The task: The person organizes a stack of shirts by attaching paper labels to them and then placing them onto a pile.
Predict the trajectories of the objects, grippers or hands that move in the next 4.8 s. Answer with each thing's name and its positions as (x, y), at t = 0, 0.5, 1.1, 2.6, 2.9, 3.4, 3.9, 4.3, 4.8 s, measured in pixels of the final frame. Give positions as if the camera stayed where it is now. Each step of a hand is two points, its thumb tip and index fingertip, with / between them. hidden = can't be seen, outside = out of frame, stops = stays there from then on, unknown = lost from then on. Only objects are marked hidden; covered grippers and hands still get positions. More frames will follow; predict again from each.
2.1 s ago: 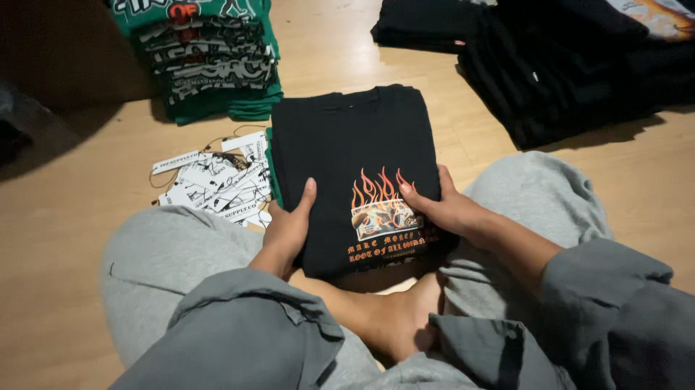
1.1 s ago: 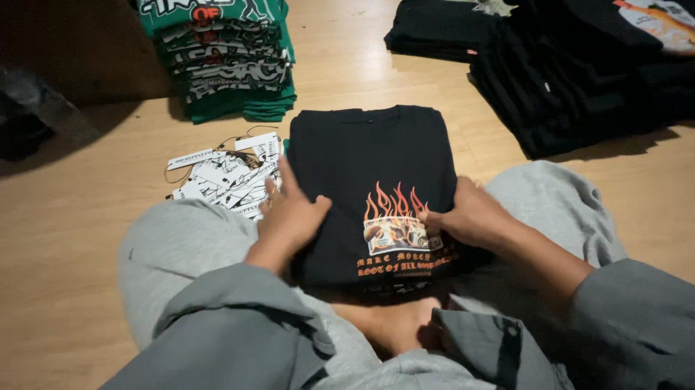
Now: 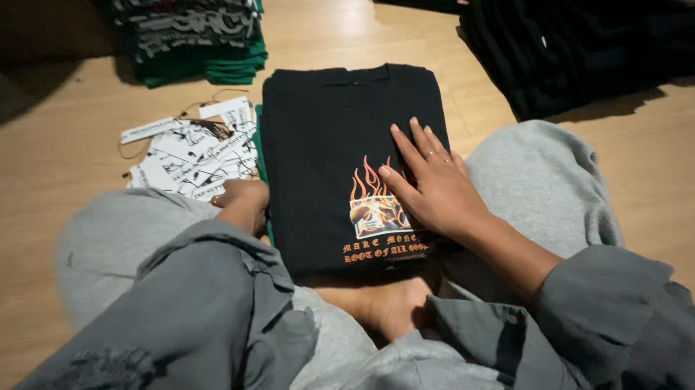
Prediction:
black folded t-shirt with flame print: (356, 171) (356, 171) (356, 171) (363, 169) (364, 171) (366, 172) (372, 237) (368, 252) (368, 252)
left hand: (258, 178)/(228, 190) (257, 170)/(246, 178) (231, 164)/(234, 170) (295, 165)/(262, 163) (287, 157)/(264, 173) (286, 165)/(274, 195) (292, 225)/(258, 217) (278, 184)/(224, 181) (261, 147)/(255, 136)
right hand: (381, 169)/(393, 128) (386, 175)/(396, 133) (388, 177)/(397, 138) (418, 152)/(438, 162) (417, 151)/(434, 162) (424, 144)/(447, 163) (435, 209)/(446, 212) (440, 207)/(478, 183) (351, 182)/(346, 147)

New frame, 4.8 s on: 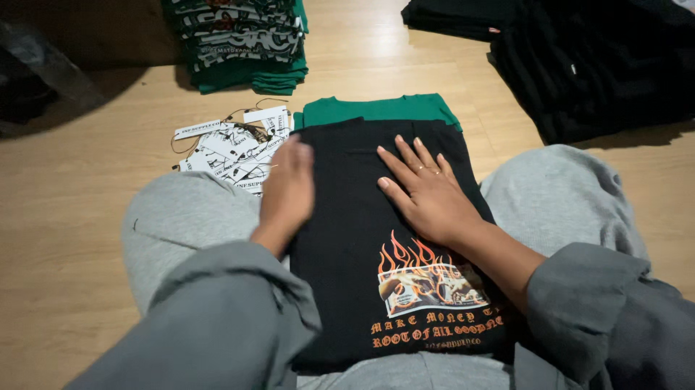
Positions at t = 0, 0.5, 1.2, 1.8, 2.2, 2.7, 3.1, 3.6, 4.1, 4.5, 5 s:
left hand: (301, 147)/(295, 138) (274, 188)/(275, 200) (275, 193)/(276, 198) (279, 183)/(275, 184) (254, 136)/(246, 124) (381, 158)/(377, 134) (378, 168)/(375, 140) (373, 163)/(368, 163) (325, 144)/(308, 132) (394, 162)/(396, 155) (372, 145)/(367, 148)
right hand: (381, 182)/(378, 151) (386, 186)/(383, 156) (390, 190)/(386, 161) (389, 189)/(386, 159) (388, 190)/(387, 161) (385, 157)/(378, 140) (385, 164)/(383, 156) (419, 148)/(408, 147) (395, 155)/(393, 152) (405, 154)/(399, 153) (395, 164)/(392, 149)

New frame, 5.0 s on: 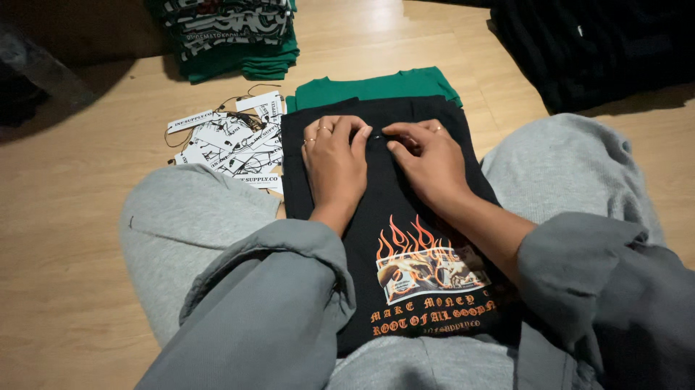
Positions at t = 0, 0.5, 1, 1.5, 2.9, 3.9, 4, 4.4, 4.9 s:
left hand: (366, 127)/(362, 131) (363, 129)/(358, 135) (372, 130)/(368, 132) (376, 134)/(370, 137) (377, 137)/(376, 135) (381, 137)/(380, 135) (385, 142)/(382, 137) (384, 139)/(383, 137) (378, 145)/(378, 142)

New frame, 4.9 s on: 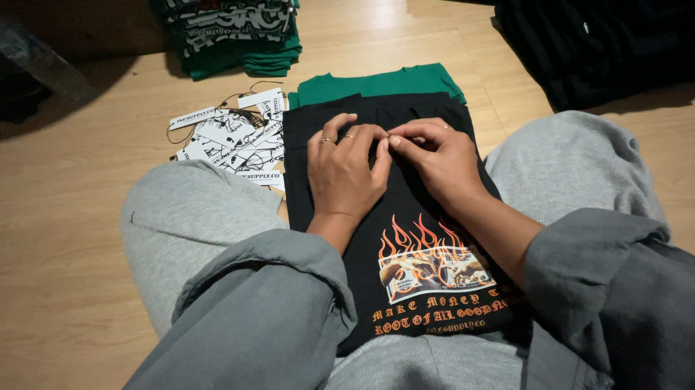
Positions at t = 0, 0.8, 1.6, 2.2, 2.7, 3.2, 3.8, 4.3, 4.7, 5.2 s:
white paper hang tag: hidden hidden hidden (296, 149) (305, 177) (365, 158) (344, 169) (360, 151) (392, 166) (391, 178)
left hand: (381, 143)/(381, 140) (379, 143)/(383, 137) (382, 142)/(383, 139) (383, 143)/(381, 137) (385, 142)/(383, 136) (388, 150)/(361, 117) (313, 134)/(298, 121) (297, 117)/(299, 110) (381, 163)/(371, 124) (403, 203)/(397, 142)
right hand: (391, 143)/(395, 132) (394, 143)/(395, 134) (395, 136)/(397, 134) (454, 114)/(454, 114) (465, 117)/(468, 114) (398, 144)/(400, 139) (399, 144)/(394, 135) (402, 141)/(390, 128) (409, 140)/(403, 133) (412, 141)/(405, 133)

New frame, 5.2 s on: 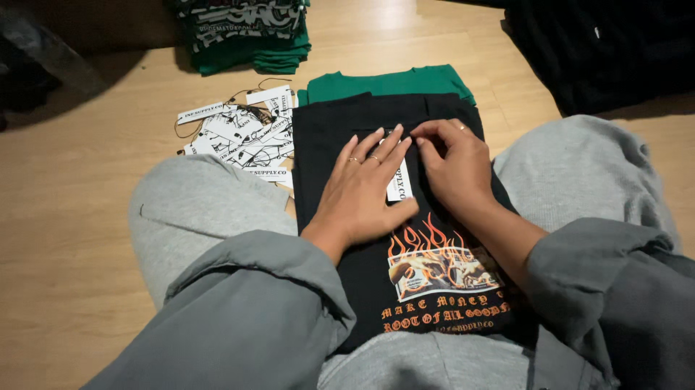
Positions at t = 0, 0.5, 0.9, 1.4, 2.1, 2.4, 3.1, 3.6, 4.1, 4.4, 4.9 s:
white paper hang tag: (400, 179) (395, 153) (394, 147) (390, 140) (391, 144) (391, 141) (391, 133) (389, 146) (390, 146) (393, 152) (399, 160)
left hand: (412, 204)/(407, 143) (399, 166)/(399, 135) (393, 160)/(396, 133) (386, 158)/(393, 131) (387, 157)/(393, 131) (385, 153)/(393, 128) (386, 152)/(394, 129) (397, 159)/(395, 131) (399, 159)/(395, 132) (404, 164)/(397, 134) (416, 172)/(397, 135)
right hand: (422, 142)/(415, 134) (426, 140)/(413, 136) (390, 166)/(393, 158) (386, 160)/(411, 135) (385, 165)/(407, 155) (385, 158)/(397, 132) (411, 149)/(409, 126) (395, 170)/(394, 156) (398, 164)/(406, 135) (406, 165)/(407, 137) (407, 173)/(407, 126)

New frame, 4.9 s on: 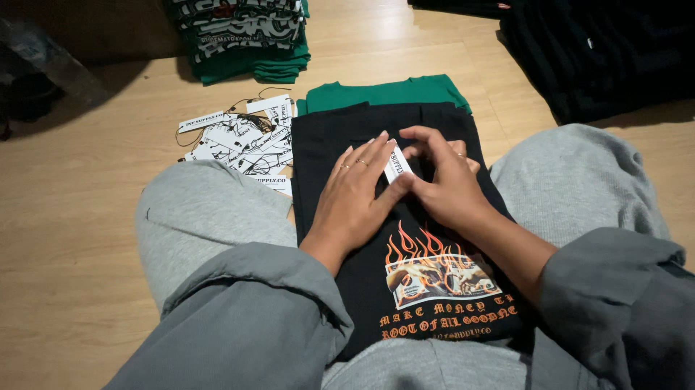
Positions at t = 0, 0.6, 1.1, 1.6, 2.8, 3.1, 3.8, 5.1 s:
black folded t-shirt with flame print: (404, 226) (404, 226) (404, 226) (404, 226) (404, 226) (404, 225) (407, 226) (592, 149)
left hand: (412, 179)/(394, 143) (397, 181)/(384, 139) (382, 163)/(377, 133) (384, 165)/(371, 136) (302, 145)/(293, 140) (301, 158)/(288, 145) (308, 149)/(290, 144) (568, 33)/(578, 32)
right hand: (405, 180)/(404, 134) (416, 173)/(402, 148) (412, 160)/(406, 152) (412, 159)/(419, 151) (454, 144)/(478, 129) (446, 142)/(486, 118) (463, 142)/(485, 146) outside

